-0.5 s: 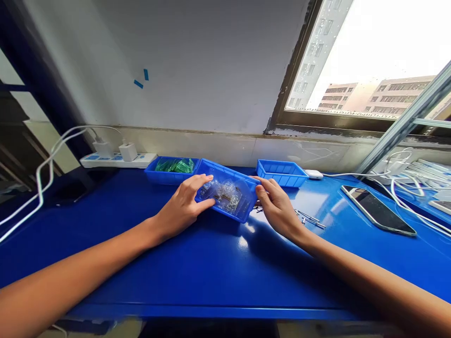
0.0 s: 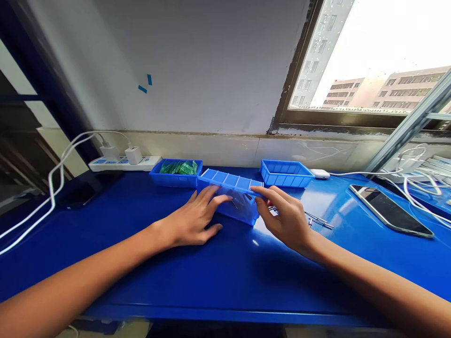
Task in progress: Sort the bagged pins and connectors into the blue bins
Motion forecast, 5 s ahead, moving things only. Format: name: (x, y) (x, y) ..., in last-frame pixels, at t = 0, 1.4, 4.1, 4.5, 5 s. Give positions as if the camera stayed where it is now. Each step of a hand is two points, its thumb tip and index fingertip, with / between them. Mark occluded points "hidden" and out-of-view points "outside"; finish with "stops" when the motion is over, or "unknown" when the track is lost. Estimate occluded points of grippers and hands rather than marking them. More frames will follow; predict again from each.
blue plastic bin: (229, 194) (230, 190) (230, 171) stops
bunch of clear bags of pins: (240, 202) (242, 233) (229, 234) stops
bunch of green bags: (178, 168) (178, 168) hidden (186, 169) (189, 161)
left hand: (218, 222)/(230, 199) (226, 230)/(241, 209) unknown
right hand: (260, 198)/(250, 190) (246, 207)/(251, 185) (261, 189)/(259, 183) (261, 196)/(257, 192) (258, 198)/(255, 193)

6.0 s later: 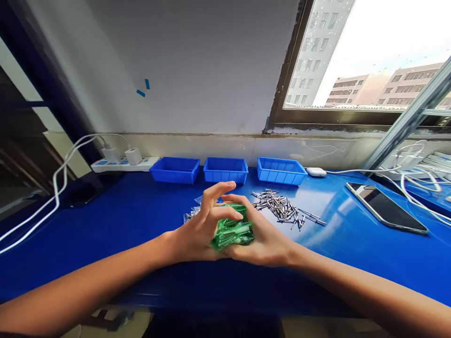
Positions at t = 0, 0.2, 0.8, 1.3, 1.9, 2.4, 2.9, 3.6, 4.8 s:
bunch of green bags: (232, 230) (231, 235) (231, 218) (252, 189) (278, 171) (267, 170) (233, 193) (236, 194) (233, 207)
left hand: (243, 256)/(238, 224) (238, 249)/(239, 227) (233, 240)/(221, 188) (225, 217)/(218, 185) (218, 214)/(217, 188) (219, 215)/(221, 200) (222, 218)/(224, 205) (216, 205)/(218, 193) (213, 198)/(219, 189)
right hand: (226, 251)/(219, 201) (224, 255)/(216, 212) (230, 228)/(230, 215) (251, 189)/(256, 191) (284, 158)/(282, 164) (266, 163)/(268, 165) (244, 193)/(237, 181) (244, 194)/(239, 182) (227, 207)/(221, 190)

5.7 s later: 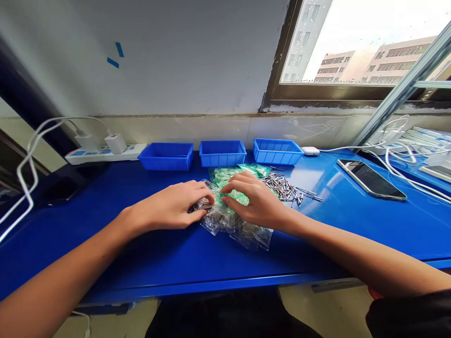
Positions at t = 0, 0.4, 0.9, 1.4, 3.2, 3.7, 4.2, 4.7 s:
small clear plastic bag: (205, 204) (209, 185) (221, 189) (222, 193) hidden hidden hidden hidden
left hand: (204, 209)/(211, 206) (206, 186)/(206, 189) (219, 194)/(221, 184) (221, 190)/(219, 202) (224, 213)/(233, 201) (222, 217)/(230, 211) (222, 216)/(229, 214) (222, 217)/(228, 217)

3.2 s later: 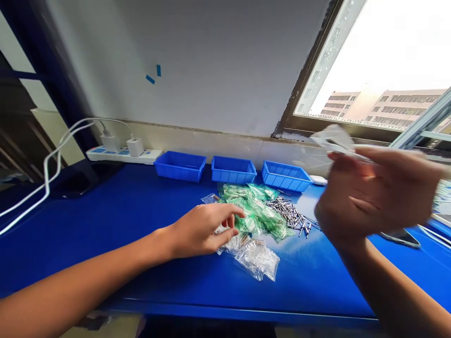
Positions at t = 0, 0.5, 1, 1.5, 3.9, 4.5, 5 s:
left hand: (236, 231)/(244, 220) (232, 235)/(240, 230) (232, 234)/(238, 233) (232, 236)/(236, 235) (229, 215)/(228, 218) (229, 214)/(228, 219) (229, 213)/(231, 214)

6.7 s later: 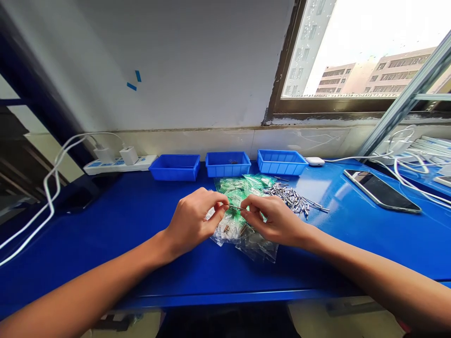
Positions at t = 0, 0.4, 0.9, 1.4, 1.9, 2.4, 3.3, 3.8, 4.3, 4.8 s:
thin metal pin: (235, 207) (282, 153) hidden hidden hidden hidden hidden hidden hidden hidden
thin metal pin: hidden hidden (280, 178) (270, 164) (234, 209) (233, 212) (239, 217) (237, 217) (237, 214) (239, 218)
left hand: (223, 207)/(227, 208) (225, 214)/(227, 200) (227, 217)/(229, 208) (226, 216)/(228, 209) (231, 216)/(227, 221) (228, 210)/(226, 217) (230, 216)/(231, 219) (230, 216)/(227, 222) (232, 216)/(230, 215) (234, 218)/(230, 219)
right hand: (243, 214)/(243, 216) (287, 160)/(289, 154) (284, 180)/(285, 183) (277, 171)/(277, 170) (249, 211)/(240, 218) (246, 213)/(240, 216) (250, 219)/(250, 226) (245, 218)/(248, 223) (244, 216)/(250, 222) (244, 215)/(253, 225)

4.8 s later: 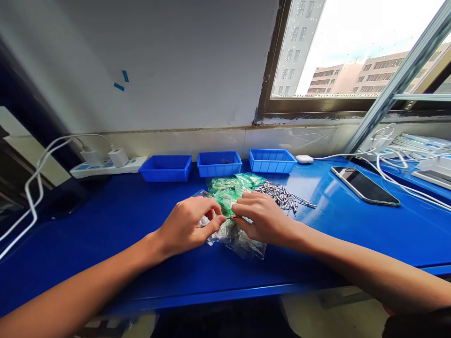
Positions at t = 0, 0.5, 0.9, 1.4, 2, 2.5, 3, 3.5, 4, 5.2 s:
thin metal pin: (228, 218) (227, 218) (226, 217) (227, 218) (230, 220) (233, 209) hidden hidden hidden hidden
right hand: (233, 215)/(242, 224) (230, 217)/(237, 222) (237, 218)/(235, 220) (236, 221)/(232, 221) (236, 217)/(242, 225) (235, 205)/(248, 213) (278, 149)/(280, 141) (280, 189)/(278, 192) (264, 181)/(264, 185) (229, 214)/(230, 217)

